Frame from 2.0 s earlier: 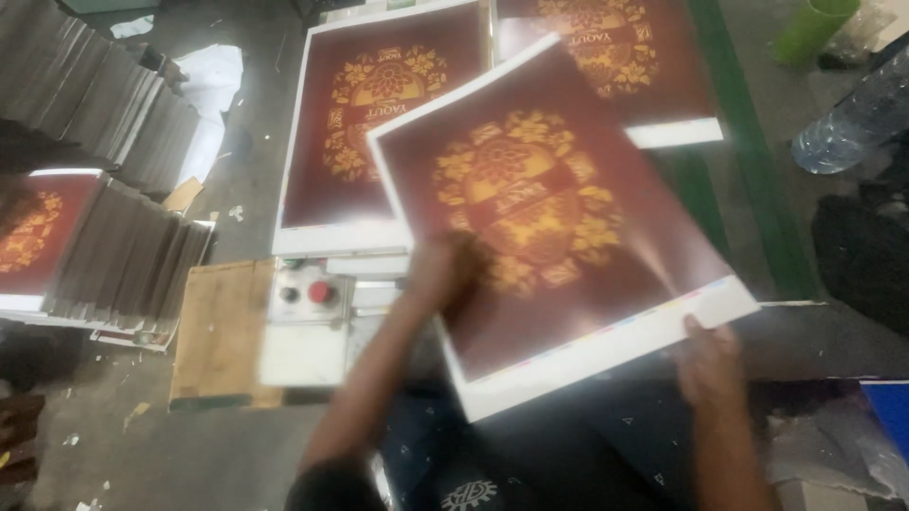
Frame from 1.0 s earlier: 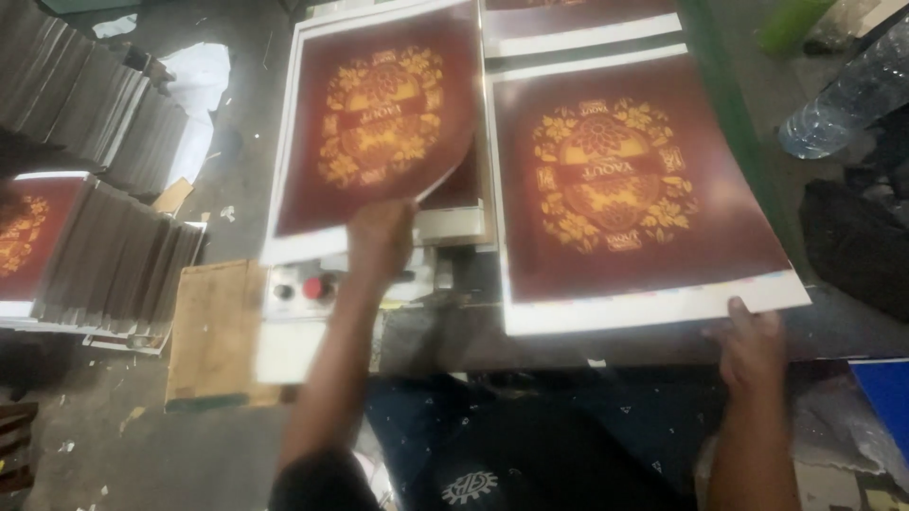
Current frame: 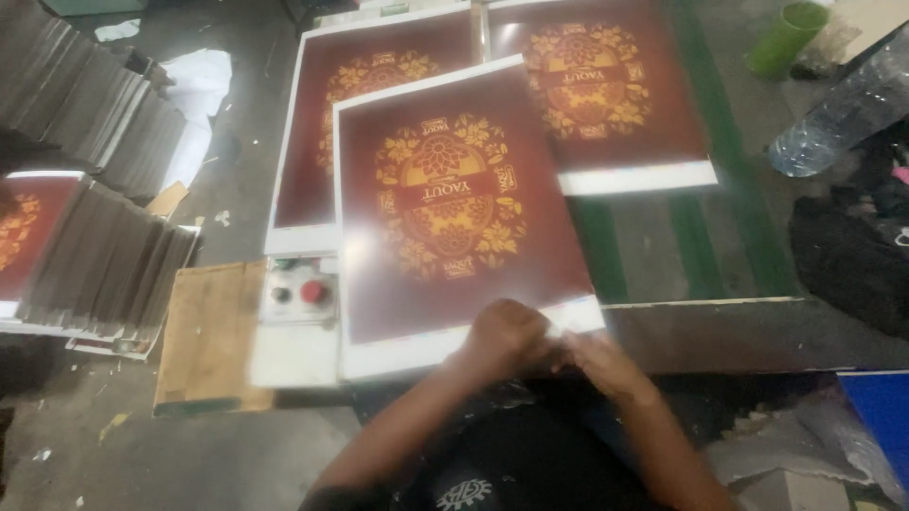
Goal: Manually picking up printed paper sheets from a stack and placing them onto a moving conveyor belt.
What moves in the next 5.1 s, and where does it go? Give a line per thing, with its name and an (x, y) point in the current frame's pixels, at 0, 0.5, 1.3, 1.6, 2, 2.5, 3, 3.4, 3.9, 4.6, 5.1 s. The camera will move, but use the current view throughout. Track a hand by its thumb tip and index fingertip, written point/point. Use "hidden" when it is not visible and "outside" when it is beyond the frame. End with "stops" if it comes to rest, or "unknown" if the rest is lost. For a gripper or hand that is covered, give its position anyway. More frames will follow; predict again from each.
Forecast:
red and gold printed sheet: (447, 199) (544, 195) (603, 193) (595, 153) (568, 95) (568, 95) (568, 95) (568, 95) hidden hidden hidden
red and gold printed sheet: (372, 77) (372, 77) (376, 114) (388, 154) (398, 175) (442, 199) (544, 198) (593, 195) (571, 178) (561, 41) (561, 41)
red and gold printed sheet: hidden hidden hidden (376, 46) (376, 46) (376, 46) (376, 46) (369, 121) (376, 128) (381, 139) (442, 182)
left hand: (554, 338)/(535, 334) (457, 237)/(453, 228) (397, 206)/(401, 216) (434, 254)/(436, 257) (478, 298)/(472, 299) (546, 331)/(531, 321) (441, 252)/(424, 213) (422, 236)/(415, 240) (396, 230)/(397, 235) (422, 284)/(426, 283) (527, 350)/(515, 349)
right hand: (566, 338)/(552, 330) (697, 320)/(695, 306) (740, 322)/(743, 310) (719, 255)/(720, 252) (651, 280)/(662, 265) (585, 327)/(577, 324) (727, 331)/(731, 313) (774, 351)/(780, 331) (738, 330)/(746, 310) (668, 212)/(667, 208) (531, 337)/(521, 336)

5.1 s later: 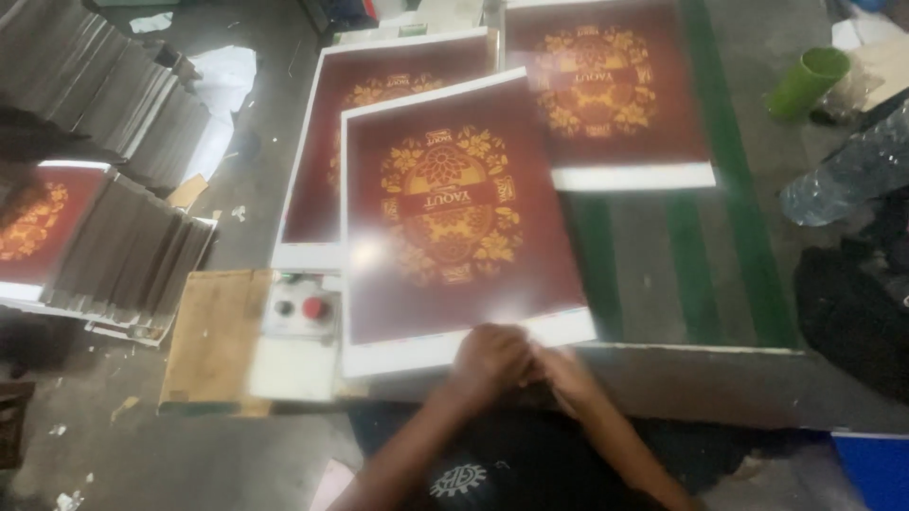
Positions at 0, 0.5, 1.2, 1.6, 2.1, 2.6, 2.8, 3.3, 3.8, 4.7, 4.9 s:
red and gold printed sheet: (449, 203) (559, 212) (641, 215) (627, 156) (634, 90) (634, 90) (634, 90) (634, 90) hidden hidden hidden
red and gold printed sheet: (391, 82) (391, 82) (415, 139) (436, 176) (461, 206) (519, 206) (585, 199) (643, 215) (617, 163) (628, 68) (628, 68)
red and gold printed sheet: hidden hidden hidden (415, 66) (415, 66) (415, 66) (415, 66) (415, 131) (427, 162) (495, 201) (537, 203)
left hand: (529, 362)/(517, 360) (449, 269)/(439, 238) (410, 236)/(413, 236) (432, 273)/(426, 282) (504, 337)/(503, 335) (471, 275)/(474, 276) (452, 264)/(443, 230) (433, 242)/(436, 235) (438, 268)/(438, 272) (522, 306)/(522, 302) (457, 250)/(459, 253)
right hand: (535, 347)/(525, 345) (690, 349)/(695, 346) (739, 362)/(748, 345) (702, 261)/(706, 254) (556, 342)/(557, 320) (639, 325)/(640, 317) (699, 338)/(699, 325) (751, 364)/(757, 349) (703, 278)/(708, 269) (601, 333)/(591, 322) (652, 331)/(646, 332)

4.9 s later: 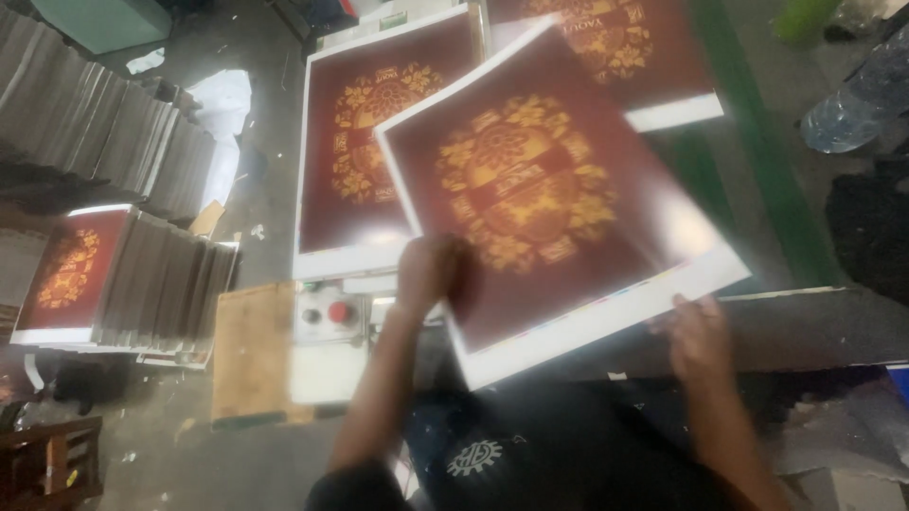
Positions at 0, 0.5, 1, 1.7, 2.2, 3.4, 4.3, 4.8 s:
red and gold printed sheet: (524, 186) (638, 170) (621, 163) (597, 91) (597, 91) hidden hidden hidden
red and gold printed sheet: (372, 111) (372, 111) (394, 136) (416, 178) (474, 183) (620, 172) (565, 58) (565, 58)
red and gold printed sheet: hidden hidden hidden (368, 82) (368, 82) (386, 133) (387, 189) (462, 192)
left hand: (457, 244)/(460, 247) (452, 257)/(441, 225) (416, 236)/(419, 234) (487, 286)/(480, 294) (523, 287)/(524, 281) (413, 236)/(417, 233) (510, 302)/(501, 305) (520, 284)/(520, 281)
right hand: (669, 297)/(663, 299) (783, 321)/(788, 301) (742, 295)/(748, 281) (603, 294)/(605, 275) (627, 291)/(618, 285) (756, 317)/(757, 298) (585, 297)/(585, 276) (638, 288)/(637, 289)

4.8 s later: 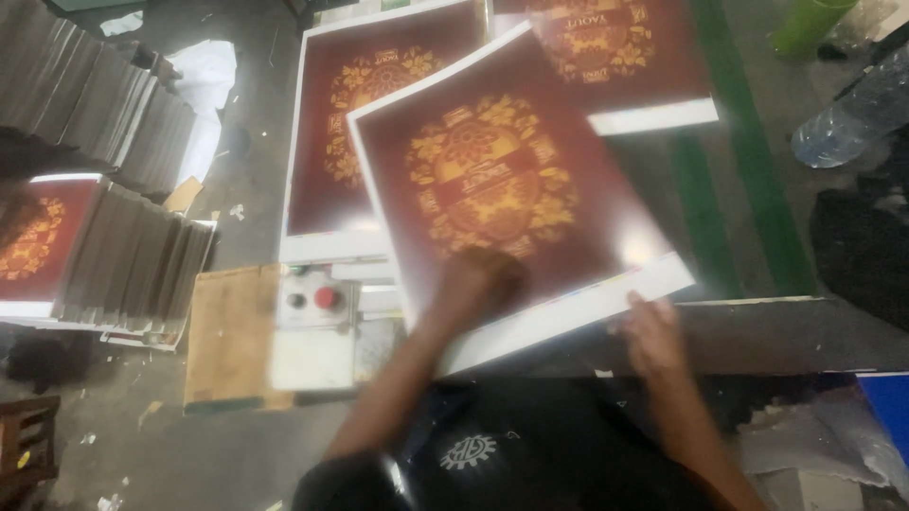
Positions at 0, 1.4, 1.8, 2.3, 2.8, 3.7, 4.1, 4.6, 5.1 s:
red and gold printed sheet: (490, 180) (601, 113) (583, 58) (583, 58) (583, 58) hidden hidden hidden hidden
red and gold printed sheet: (375, 88) (393, 145) (405, 166) (462, 182) (608, 163) (598, 122) (569, 65) stops
red and gold printed sheet: hidden (380, 38) (380, 38) (380, 38) (380, 38) (391, 143) (401, 158) (451, 180) (586, 170)
left hand: (519, 281)/(520, 278) (444, 260)/(444, 264) (494, 288)/(484, 297) (530, 281)/(526, 280) (463, 255)/(451, 215) (438, 246)/(438, 250) (470, 273)/(468, 271) (548, 309)/(540, 300) (461, 247)/(450, 213)
right hand: (631, 291)/(630, 292) (717, 212)/(714, 208) (628, 263)/(624, 251) (611, 295)/(608, 291) (746, 314)/(747, 303) (711, 223)/(708, 219) (645, 262)/(648, 248) (597, 301)/(591, 297) (747, 314)/(750, 298)

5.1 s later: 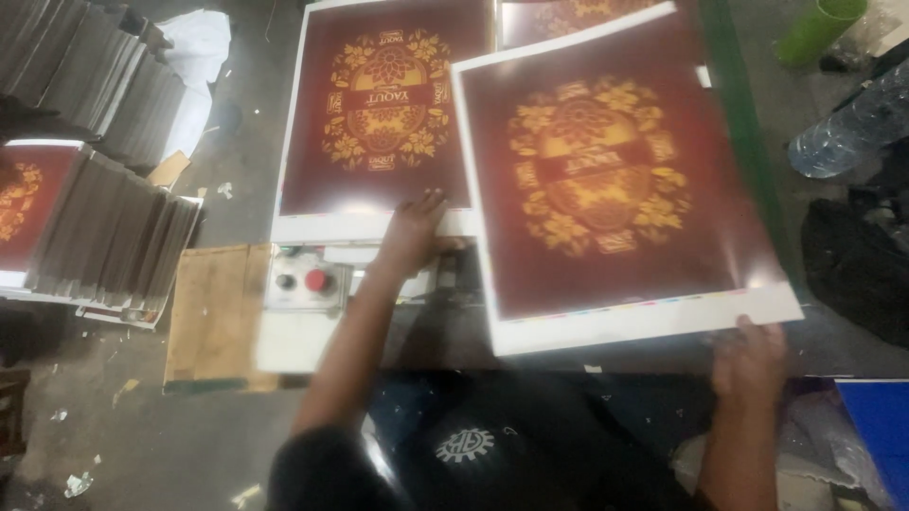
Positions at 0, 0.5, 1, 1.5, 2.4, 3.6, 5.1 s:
red and gold printed sheet: (595, 165) (632, 188) (609, 117) (608, 66) (608, 66) hidden hidden
red and gold printed sheet: (386, 101) (392, 99) (402, 134) (440, 173) (592, 168) (606, 94) (591, 18)
red and gold printed sheet: hidden hidden (392, 24) (392, 24) (392, 24) (406, 141) (626, 174)
red and gold printed sheet: hidden hidden hidden hidden hidden (384, 13) (381, 100)
left hand: (462, 237)/(452, 202) (432, 213)/(439, 216) (446, 245)/(446, 250) (518, 307)/(511, 306) (457, 242)/(444, 200) (461, 268)/(464, 262) (447, 240)/(437, 223)
right hand: (740, 315)/(743, 300) (765, 335)/(773, 314) (719, 229)/(716, 224) (588, 299)/(586, 275) (731, 312)/(739, 295) (702, 210)/(706, 206) (769, 325)/(786, 300)

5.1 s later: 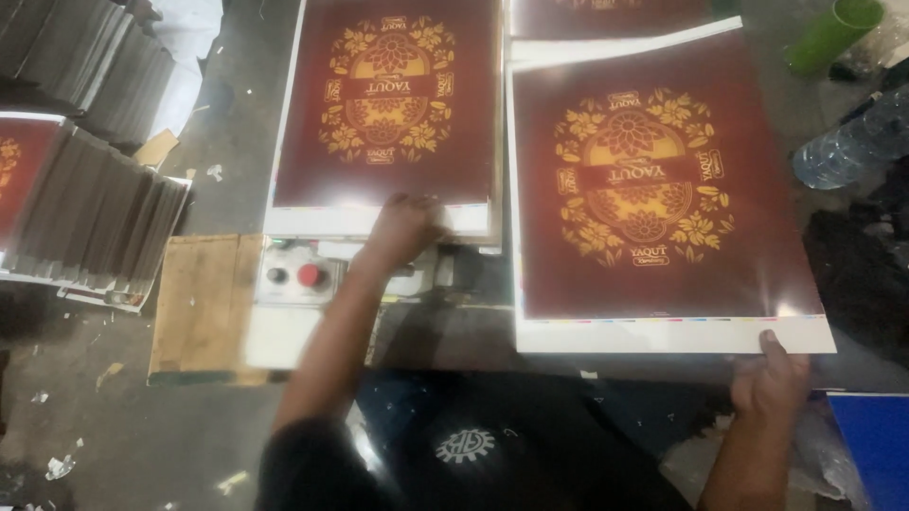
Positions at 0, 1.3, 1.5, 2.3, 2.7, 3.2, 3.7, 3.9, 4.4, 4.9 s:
red and gold printed sheet: (636, 177) (606, 41) (606, 41) (606, 41) hidden hidden hidden hidden hidden hidden
red and gold printed sheet: (388, 89) (460, 183) (505, 177) (628, 187) (619, 159) (597, 26) stops
red and gold printed sheet: hidden (367, 63) (367, 63) (387, 93) (392, 112) (420, 147) (456, 185) (493, 181) (626, 178) (624, 178)
red and gold printed sheet: hidden hidden hidden hidden hidden (385, 33) (385, 33) (385, 33) (385, 33) (380, 101)
left hand: (446, 235)/(437, 217) (559, 311)/(556, 298) (482, 243)/(480, 246) (432, 208)/(435, 212) (414, 214)/(418, 216) (487, 263)/(477, 269) (557, 307)/(549, 298) (491, 249)/(480, 249) (456, 235)/(442, 203) (426, 202)/(426, 205)
right hand: (763, 332)/(781, 308) (596, 307)/(585, 303) (653, 298)/(647, 301) (754, 330)/(760, 318) (733, 289)/(741, 285) (673, 275)/(686, 259) (590, 305)/(578, 302) (637, 299)/(636, 292) (770, 330)/(776, 310) (748, 319)/(751, 308)

